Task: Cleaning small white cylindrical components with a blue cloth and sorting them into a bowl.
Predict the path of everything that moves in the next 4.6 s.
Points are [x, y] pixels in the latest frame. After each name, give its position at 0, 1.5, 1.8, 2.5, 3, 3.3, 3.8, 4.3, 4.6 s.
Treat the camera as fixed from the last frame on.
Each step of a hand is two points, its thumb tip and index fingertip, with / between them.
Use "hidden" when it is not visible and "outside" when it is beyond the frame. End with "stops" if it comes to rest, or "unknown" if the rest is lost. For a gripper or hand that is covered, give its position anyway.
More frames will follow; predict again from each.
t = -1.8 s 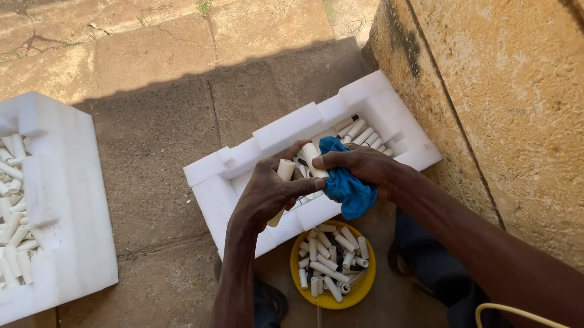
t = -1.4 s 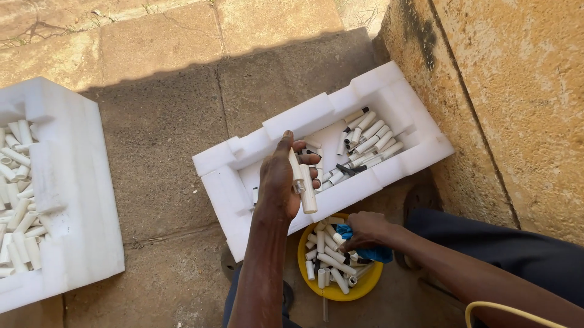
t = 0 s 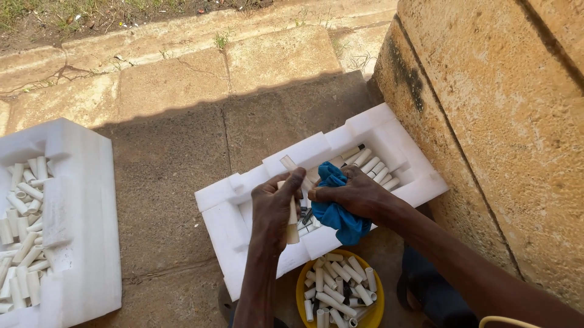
blue cloth: [338, 208] [357, 176] [350, 184] [336, 202] [357, 283] [365, 227] [384, 239] outside outside
cream plastic tube: [292, 231] [333, 250] [336, 252] [290, 244] [290, 245] [296, 243] [302, 243] [308, 255] [309, 257]
ribbed white tube: [292, 210] [331, 218] [323, 218] [300, 220] [297, 220] [304, 217] [312, 217] [320, 227] [320, 230]
clear plastic tube: [295, 171] [341, 159] [334, 161] [308, 200] [355, 259] [378, 287] stops
left hand: [305, 167]/[304, 178] [333, 176]/[348, 196] [317, 176]/[338, 196] [301, 174]/[308, 188] [285, 171]/[300, 190] [293, 170]/[306, 191] [305, 172]/[313, 190] [317, 184]/[323, 212] [319, 186]/[323, 214]
right hand: [323, 190]/[325, 199] [327, 160]/[331, 167] [319, 169]/[327, 183] [305, 211]/[321, 200] [350, 285]/[349, 275] [347, 233]/[354, 221] [367, 218]/[386, 233] [378, 320]/[384, 320] [376, 324]/[378, 317]

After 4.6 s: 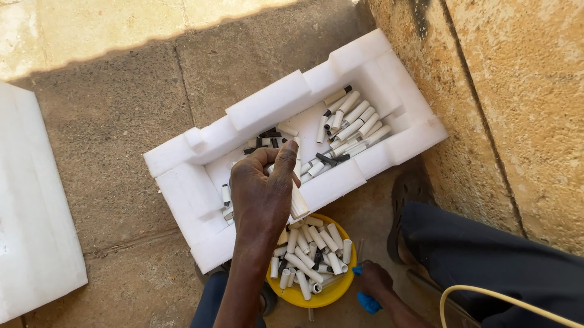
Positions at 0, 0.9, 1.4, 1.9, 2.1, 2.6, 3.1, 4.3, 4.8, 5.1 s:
blue cloth: [366, 293] [351, 269] [340, 276] [323, 284] [314, 289] [324, 178] [298, 175] [318, 128] [307, 132] [309, 141]
cream plastic tube: [282, 236] [255, 273] [235, 299] [234, 288] [237, 262] [244, 244] [251, 232] [232, 240] [245, 237] [262, 235]
ribbed white tube: [296, 200] [287, 205] [248, 262] [232, 252] [239, 236] [256, 218] [254, 199] [228, 204] [239, 200] [261, 199]
clear plastic tube: hidden hidden hidden hidden hidden [285, 199] hidden [278, 158] [288, 164] [292, 148]
left hand: [293, 142]/[299, 179] [268, 144]/[281, 168] [233, 177]/[244, 223] [231, 191]/[233, 220] [226, 182]/[235, 184] [268, 158]/[275, 189] [262, 144]/[272, 156] [234, 141]/[256, 141] [246, 141]/[265, 142] [273, 141]/[278, 143]
right hand: [361, 275]/[364, 268] [341, 246]/[357, 261] unknown

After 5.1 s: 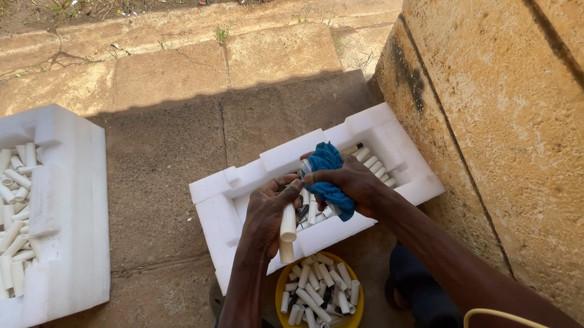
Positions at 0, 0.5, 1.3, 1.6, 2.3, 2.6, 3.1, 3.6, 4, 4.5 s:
blue cloth: [328, 180] [334, 177] [337, 171] [330, 174] [300, 205] [305, 197] [314, 183] [324, 185] [321, 187] [323, 181]
cream plastic tube: [287, 251] [299, 266] [290, 254] [287, 250] hidden hidden hidden [286, 241] [274, 240] hidden
ribbed white tube: [288, 222] [316, 244] [310, 274] [297, 225] [287, 197] [282, 185] [290, 178] [298, 172] [280, 170] hidden
left hand: [302, 179]/[303, 181] [332, 198]/[333, 214] [317, 286]/[310, 267] [297, 176]/[301, 184] [264, 172]/[263, 169] [261, 174]/[264, 168] [318, 206]/[297, 172] [313, 185]/[287, 162] [295, 179]/[278, 167] [320, 319]/[306, 298]
right hand: [299, 179]/[310, 178] [315, 162]/[324, 167] [321, 157]/[331, 162] [314, 156]/[323, 164] [280, 183]/[294, 201] [277, 194]/[296, 196] [293, 174]/[310, 181] [307, 153]/[299, 175] [304, 156]/[312, 178] [300, 165]/[325, 179]

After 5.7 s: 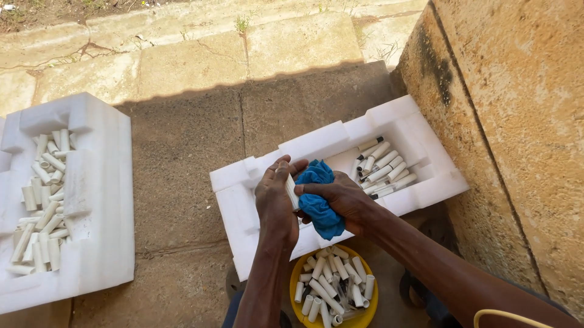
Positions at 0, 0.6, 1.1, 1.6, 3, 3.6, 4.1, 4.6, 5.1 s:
blue cloth: [319, 199] [305, 217] [320, 197] [315, 205] [384, 148] [381, 149] [382, 147] [362, 163] [350, 170]
cream plastic tube: [292, 191] [281, 189] [300, 179] [276, 185] hidden hidden hidden [284, 187] [300, 184]
ribbed white tube cap: hidden hidden hidden hidden hidden hidden [334, 181] [317, 169] [321, 162]
ribbed cream tube: hidden hidden hidden hidden hidden hidden [330, 194] [298, 194] [307, 211]
small metal hand tool: hidden hidden hidden hidden [271, 209] [282, 212] [291, 215] [291, 215] hidden
left hand: [285, 160]/[290, 154] [280, 163]/[286, 159] [292, 161]/[312, 159] [283, 176]/[293, 180] [286, 223]/[277, 214] [315, 195]/[308, 197] [333, 198]/[328, 201] [298, 189]/[299, 187] [313, 182]/[321, 180]
right hand: [289, 189]/[301, 194] [288, 190]/[305, 205] [281, 174]/[299, 184] [297, 183]/[312, 196] [370, 123]/[384, 135] [367, 127]/[382, 138] [370, 125]/[385, 136] [346, 147]/[360, 151] [326, 155]/[335, 157]

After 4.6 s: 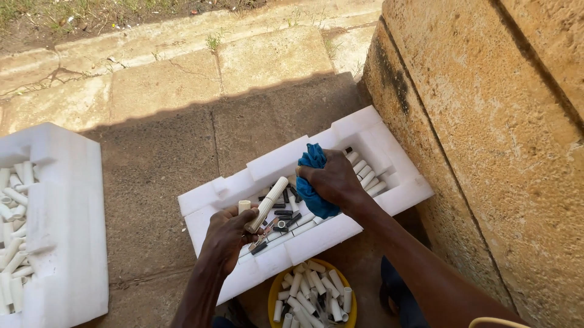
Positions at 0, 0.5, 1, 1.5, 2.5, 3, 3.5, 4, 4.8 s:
blue cloth: [315, 182] [301, 191] [314, 177] [319, 179] [302, 196] [300, 183] [298, 183] [295, 200] [318, 271]
cream plastic tube: [245, 210] [252, 209] [252, 204] [242, 203] [253, 210] [261, 213] [254, 215] [247, 212] [235, 207]
ribbed white tube cap: [277, 189] [273, 184] [290, 173] [295, 174] [278, 196] [288, 197] [290, 201] [286, 209] [293, 273]
ribbed cream tube: [259, 215] [260, 235] [261, 225] [252, 223] [267, 228] [275, 238] [266, 239] [261, 236] [253, 233]
clear plastic tube: hidden hidden [277, 196] [266, 190] [268, 193] [277, 199] [267, 199] [259, 197] [247, 195]
left hand: [257, 211]/[261, 208] [262, 207]/[275, 202] [269, 204]/[276, 197] [258, 202]/[264, 190] [276, 195]/[278, 198] [284, 201]/[284, 202] [277, 193]/[278, 199] [310, 228]/[278, 185] [257, 189]/[261, 197]
right hand: [299, 167]/[311, 171] [275, 179]/[286, 179] [301, 154]/[310, 163] [302, 160]/[300, 154] [269, 188]/[285, 182] [289, 159]/[296, 165] [270, 177]/[288, 181] [268, 171]/[276, 195] [299, 276]/[309, 267]

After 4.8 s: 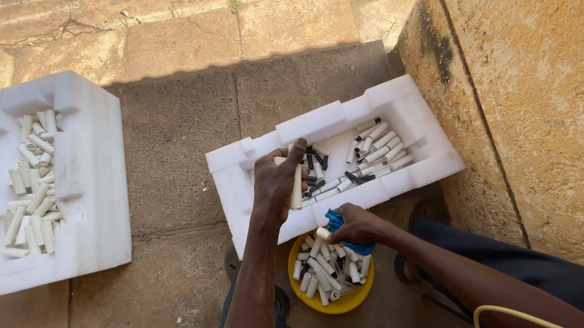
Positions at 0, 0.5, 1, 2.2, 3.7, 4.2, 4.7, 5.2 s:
blue cloth: [349, 233] [354, 210] [367, 167] [339, 152] [348, 163] [356, 253] [369, 241] [366, 266]
cream plastic tube: [280, 161] hidden hidden hidden hidden [278, 176] [297, 170] [302, 171]
ribbed cream tube: [297, 188] [312, 185] [327, 186] [321, 190] [282, 184] [287, 181] [308, 160] [309, 167]
clear plastic tube: [293, 150] [312, 151] [337, 154] [322, 143] [305, 158] hidden hidden hidden
left hand: [307, 143]/[304, 154] [319, 155]/[323, 159] [332, 143]/[344, 161] [333, 152]/[334, 155] [283, 147]/[295, 150] [285, 153]/[288, 154] [306, 152]/[307, 150] [309, 150]/[305, 147]
right hand: [329, 237]/[340, 229] [341, 200]/[357, 208] [331, 152]/[351, 159] [327, 130]/[333, 150] [323, 164]/[334, 160] [351, 260]/[356, 254] [355, 242]/[366, 240] [349, 253]/[365, 264]

